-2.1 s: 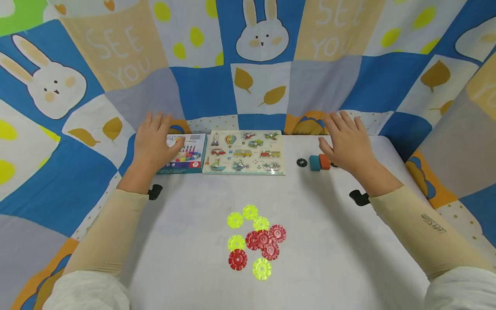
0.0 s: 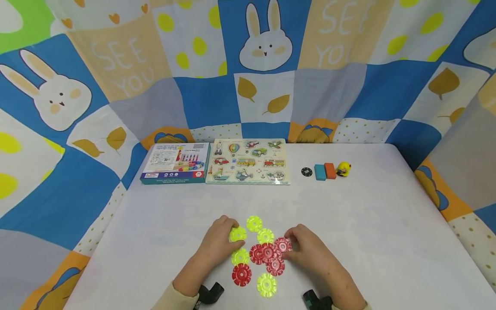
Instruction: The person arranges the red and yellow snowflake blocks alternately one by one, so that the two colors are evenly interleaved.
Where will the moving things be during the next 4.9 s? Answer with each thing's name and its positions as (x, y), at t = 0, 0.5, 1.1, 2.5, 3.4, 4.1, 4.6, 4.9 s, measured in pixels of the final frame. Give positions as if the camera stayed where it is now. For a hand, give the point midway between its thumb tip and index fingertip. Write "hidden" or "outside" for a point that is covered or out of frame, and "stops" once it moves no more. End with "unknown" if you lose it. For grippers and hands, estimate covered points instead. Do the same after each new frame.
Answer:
yellow snowflake block: (238, 234) (239, 234) (234, 236) (188, 197) (188, 197) (188, 197) (189, 196) hidden
red snowflake block: (283, 246) (282, 243) (285, 244) (285, 226) (217, 192) (203, 198) stops
left hand: (242, 237) (245, 235) (239, 237) (189, 199) (191, 198) (190, 198) (196, 196) (204, 198)
right hand: (283, 248) (283, 245) (283, 247) (284, 226) (219, 192) (207, 200) (207, 199) (216, 201)

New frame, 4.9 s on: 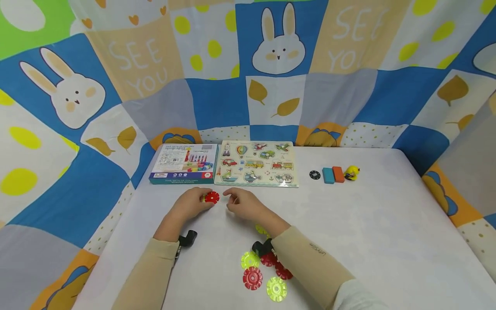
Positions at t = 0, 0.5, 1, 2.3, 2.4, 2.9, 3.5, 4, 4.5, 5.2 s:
yellow snowflake block: (261, 228) (262, 225) (262, 224) (226, 198) stops
left hand: (213, 199) (212, 199) (212, 199) (213, 200) (212, 200) (214, 199) (226, 199) stops
right hand: (226, 201) (260, 222) (263, 227) (227, 198) (228, 199) (230, 200) (240, 200) (264, 240) (264, 259) (271, 258)

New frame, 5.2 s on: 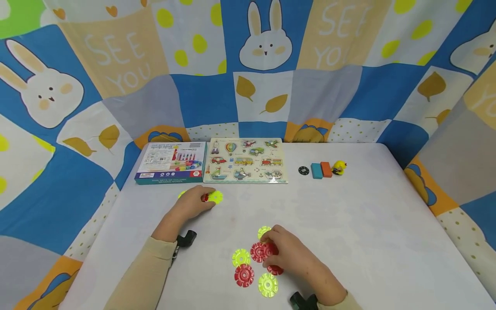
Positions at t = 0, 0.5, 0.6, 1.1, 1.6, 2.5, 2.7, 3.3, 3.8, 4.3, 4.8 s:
red snowflake block: (271, 249) (266, 217) (260, 205) (236, 195) (230, 197) stops
yellow snowflake block: (264, 233) (264, 233) (264, 233) (264, 233) (264, 233) (264, 233) (264, 233) (268, 235) (263, 200) (247, 197) (246, 198)
left hand: (216, 199) (216, 198) (216, 198) (216, 198) (216, 199) (233, 199) stops
right hand: (263, 255) (263, 216) (259, 207) (236, 194) (237, 199) (258, 215) (270, 233) (270, 236) (263, 201) (248, 198) (251, 200)

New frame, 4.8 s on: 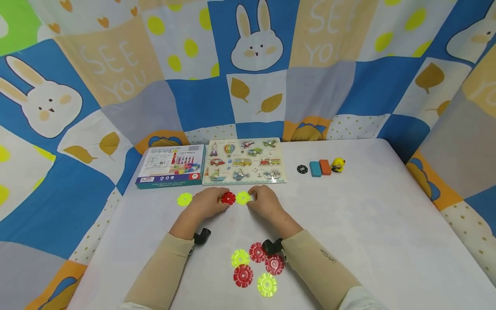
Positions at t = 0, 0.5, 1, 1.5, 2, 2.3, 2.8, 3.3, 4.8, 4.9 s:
red snowflake block: (258, 252) (258, 252) (258, 252) (259, 250) (264, 207) (260, 196) stops
left hand: (231, 200) (245, 199) (244, 199) (244, 199) (244, 199) (244, 199) (244, 199) (244, 199) (261, 199) (261, 199)
right hand: (249, 200) (256, 205) (257, 255) (257, 252) (264, 203) (263, 192) (263, 196) (264, 201) (242, 260) (247, 256)

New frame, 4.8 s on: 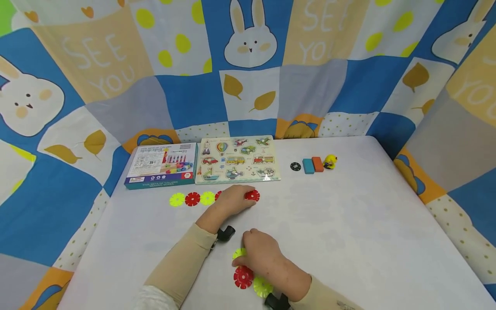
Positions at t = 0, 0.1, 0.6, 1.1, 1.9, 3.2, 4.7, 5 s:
yellow snowflake block: (239, 256) (245, 254) (280, 204) (269, 195) (268, 195) (267, 195) (272, 195) (272, 195)
red snowflake block: (271, 265) (271, 265) (271, 265) (271, 265) (271, 265) (286, 215) (283, 195) (283, 195)
left hand: (256, 197) (256, 197) (257, 198) (256, 197) (268, 197) (267, 196) (281, 196) (283, 196)
right hand: (240, 260) (244, 255) (276, 202) (275, 195) (277, 198) (286, 216) (290, 199) (265, 250)

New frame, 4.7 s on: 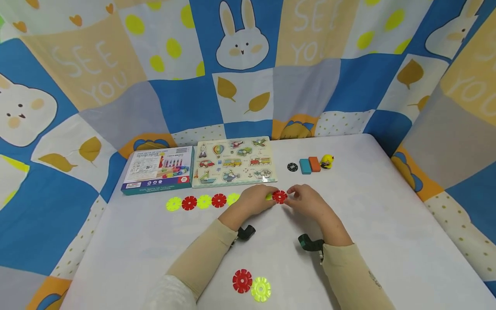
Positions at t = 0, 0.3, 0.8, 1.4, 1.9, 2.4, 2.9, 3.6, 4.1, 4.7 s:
yellow snowflake block: (261, 289) (261, 289) (261, 289) (261, 289) (287, 279) (294, 257) (303, 211) (293, 194) stops
red snowflake block: (242, 281) (242, 281) (245, 281) (278, 246) (280, 238) stops
left hand: (278, 198) (280, 197) (280, 198) (280, 197) (280, 197) (279, 197) (280, 197) (279, 198) (289, 195) (294, 195)
right hand: (287, 200) (262, 252) (238, 301) (275, 251) (286, 284) (293, 264) (303, 211) (298, 196) (298, 195) (279, 242)

